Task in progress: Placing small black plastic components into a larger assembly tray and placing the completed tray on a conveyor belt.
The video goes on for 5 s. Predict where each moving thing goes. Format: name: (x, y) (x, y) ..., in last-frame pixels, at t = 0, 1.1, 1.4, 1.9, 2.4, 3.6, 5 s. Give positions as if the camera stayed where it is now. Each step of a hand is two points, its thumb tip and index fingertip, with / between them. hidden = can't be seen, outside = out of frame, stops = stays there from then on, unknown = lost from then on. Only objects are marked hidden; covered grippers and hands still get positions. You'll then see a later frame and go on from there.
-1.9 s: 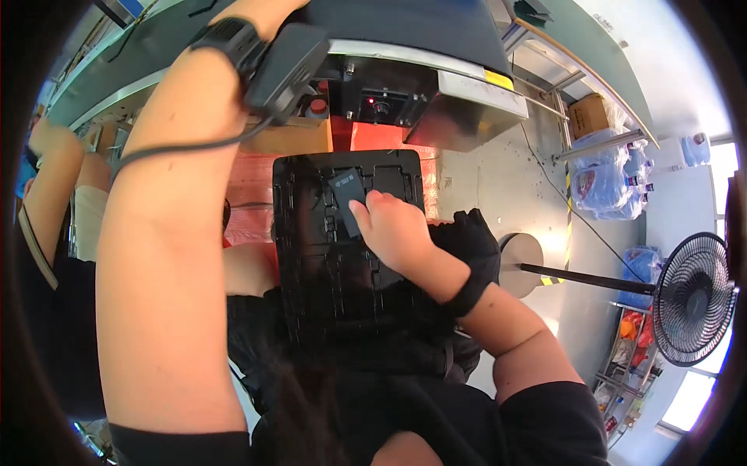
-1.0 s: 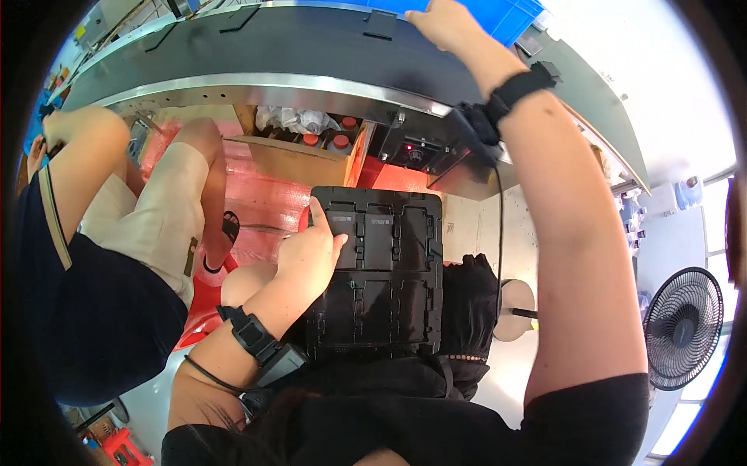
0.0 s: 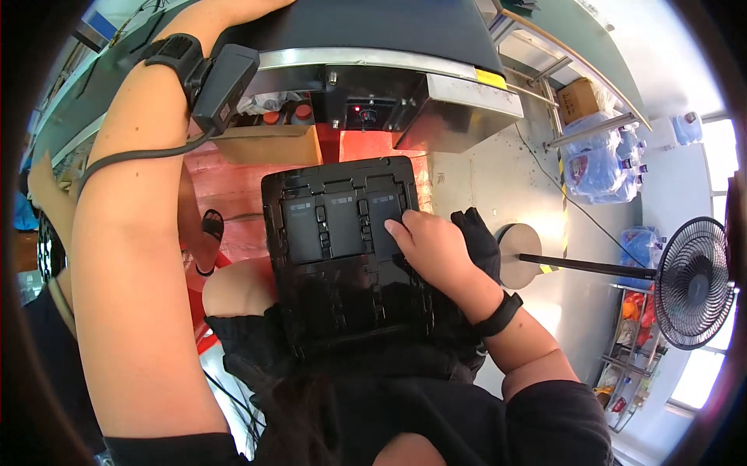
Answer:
small black plastic component: hidden outside (368, 214) (321, 302) (316, 316) (308, 319) hidden
small black plastic component: (81, 85) (81, 85) (81, 85) outside (378, 236) (345, 314) hidden
small black plastic component: hidden (137, 30) (137, 30) (137, 30) hidden (434, 125) hidden
black plastic assembly tray: hidden (70, 137) (70, 137) (70, 137) (70, 137) (70, 137) (336, 228)
left hand: outside (444, 12)/outside (373, 254)/(382, 168) (335, 332)/(323, 282) (329, 344)/(328, 298) (286, 259)/(273, 217) (283, 267)/(279, 243)
right hand: (389, 227)/(410, 234) (375, 246)/(389, 212) (441, 187)/(451, 150) outside (371, 248)/(408, 248) (425, 141)/(456, 156) (397, 243)/(409, 223)

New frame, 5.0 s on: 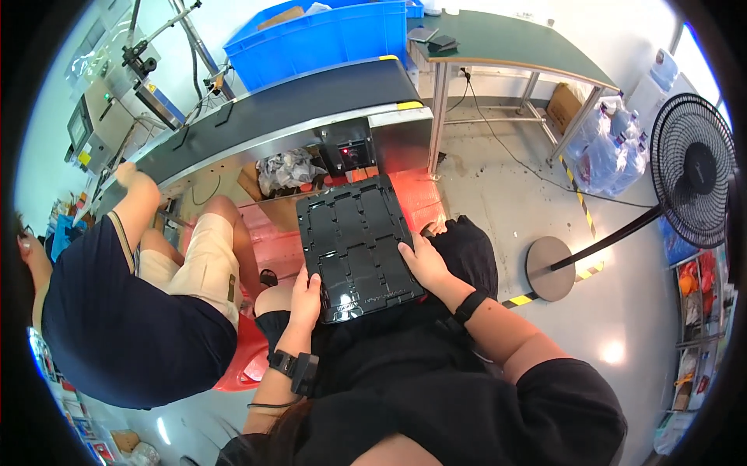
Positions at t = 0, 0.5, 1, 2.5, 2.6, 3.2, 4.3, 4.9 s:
small black plastic component: (223, 114) (223, 114) (223, 114) (349, 214) (353, 213) (348, 222) stops
small black plastic component: (180, 139) (180, 139) (180, 139) (310, 201) (320, 209) (321, 231) stops
small black plastic component: hidden hidden hidden hidden hidden (182, 140) (182, 140) (228, 116)
left hand: (316, 275)/(314, 260) (343, 279)/(329, 260) (340, 285)/(320, 267) (308, 199)/(306, 218) (316, 207)/(315, 226) (324, 245)/(302, 243) (291, 285)/(278, 283) (294, 284)/(284, 285)
right hand: (400, 245)/(412, 234) (403, 253)/(408, 239) (437, 234)/(450, 211) (353, 225)/(370, 232) (357, 223)/(373, 230) (385, 269)/(380, 238) (304, 59)/(329, 63) (300, 85)/(320, 83)

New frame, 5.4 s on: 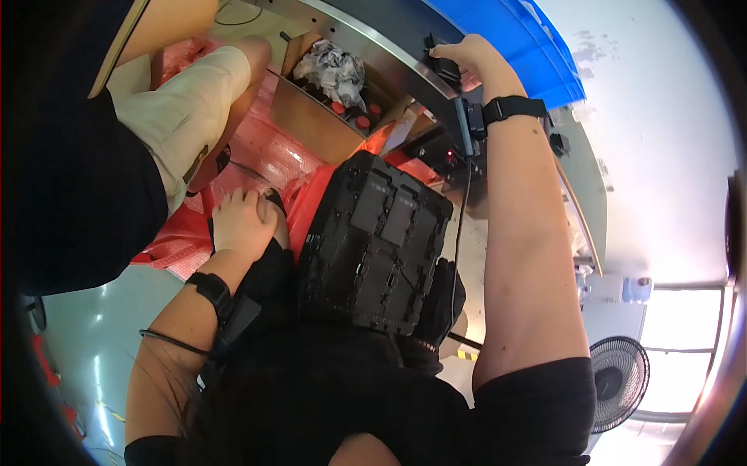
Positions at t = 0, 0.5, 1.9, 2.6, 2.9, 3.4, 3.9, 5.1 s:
small black plastic component: (447, 72) (449, 212) (419, 227) (427, 235) stops
small black plastic component: hidden hidden (352, 268) (347, 266) (341, 255) (360, 276) stops
small black plastic component: hidden hidden (572, 159) (572, 159) (572, 159) (530, 123) (466, 243) (392, 285)
small black plastic component: hidden hidden (522, 80) (522, 80) (522, 80) (522, 80) hidden (382, 287)
left hand: (266, 207)/(254, 200) (262, 211)/(249, 205) (346, 298)/(354, 267) (337, 298)/(347, 268) (334, 291)/(344, 261) (492, 82)/(497, 69) (495, 97)/(498, 70) (369, 294)/(379, 260)
right hand: (430, 56)/(452, 68) (445, 181)/(462, 204) (410, 219)/(410, 204) (452, 255)/(454, 237) (593, 155)/(582, 151) (512, 113)/(524, 124) (468, 249)/(458, 262) (505, 226)/(516, 221)

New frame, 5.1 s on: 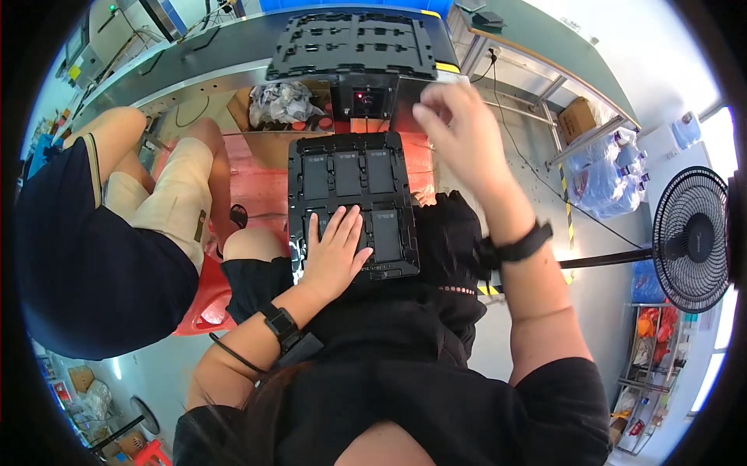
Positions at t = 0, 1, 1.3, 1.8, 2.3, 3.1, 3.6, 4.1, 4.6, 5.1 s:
black plastic assembly tray: (354, 47) (353, 213) stops
small black plastic component: (204, 40) (204, 40) (204, 40) (204, 40) (417, 13) (348, 162) (350, 172) stops
small black plastic component: (149, 64) (149, 64) (149, 64) (149, 64) (315, 13) (315, 153) (318, 174) stops
small black plastic component: hidden (136, 61) (136, 61) (136, 61) (136, 61) (136, 61) (136, 61) outside (380, 166) (381, 165)
small black plastic component: hidden hidden hidden hidden hidden (211, 31) (211, 31) (270, 24) (283, 94) (316, 212)
left hand: (369, 255)/(359, 218) (305, 202)/(290, 196) (308, 197)/(303, 195) (291, 120)/(271, 105) (317, 29)/(330, 3) (320, 193)/(325, 143) (321, 211)/(323, 171) (278, 6)/outside (319, 36)/(308, 14) (314, 240)/(318, 182)
right hand: (423, 114)/(432, 102) (363, 235)/(360, 201) (358, 229)/(356, 195) (387, 85)/(389, 71) (439, 28)/(435, 14) (352, 150)/(346, 132) (352, 11)/outside outside (385, 171)/(369, 154) (393, 188)/(382, 172)

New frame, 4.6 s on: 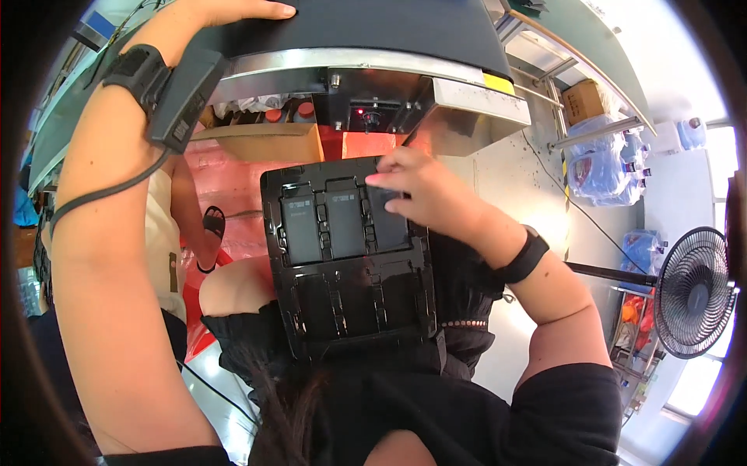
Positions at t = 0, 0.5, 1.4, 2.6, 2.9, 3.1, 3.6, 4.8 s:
small black plastic component: (242, 114) (313, 285) (321, 306) (316, 309) (316, 309) (316, 309) hidden hidden
small black plastic component: (88, 72) (88, 72) (88, 72) (490, 63) (392, 281) (384, 274) (384, 252) hidden
small black plastic component: hidden (114, 55) (114, 55) hidden hidden (369, 248) (354, 289) hidden
black plastic assembly tray: hidden (203, 100) (203, 100) (203, 100) (203, 100) (203, 100) (203, 100) (362, 285)
left hand: (290, 15)/outside (314, 315)/(309, 251) (324, 336)/(318, 294) (369, 4)/outside (417, 77)/(397, 16) (366, 288)/(372, 219) (354, 304)/(356, 270) (283, 258)/(267, 247)
right hand: (392, 211)/(370, 189) (403, 233)/(389, 214) (395, 225)/(394, 206) (512, 57)/(502, 44) (401, 286)/(398, 264) (403, 307)/(402, 282) (404, 312)/(401, 291) (408, 264)/(419, 239)

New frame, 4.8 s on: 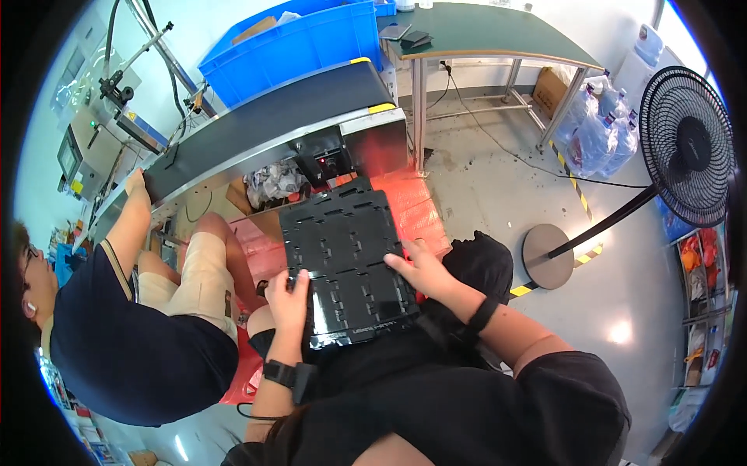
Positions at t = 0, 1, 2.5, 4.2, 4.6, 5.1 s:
small black plastic component: (170, 155) (170, 155) (325, 75) (337, 230) stops
small black plastic component: hidden (160, 162) (257, 108) (314, 244) stops
small black plastic component: hidden hidden (184, 146) (300, 90) (322, 65) (383, 226)
small black plastic component: hidden hidden hidden (187, 137) (187, 137) (246, 116)
left hand: (301, 273)/(290, 270) (305, 257)/(299, 254) (261, 120)/(257, 88) (302, 231)/(294, 194) (220, 117)/(216, 104) (256, 123)/(249, 104)
right hand: (392, 258)/(404, 243) (378, 235)/(388, 220) (349, 83)/(337, 65) (300, 87)/(298, 72) (321, 66)/(325, 50) (375, 214)/(366, 197)

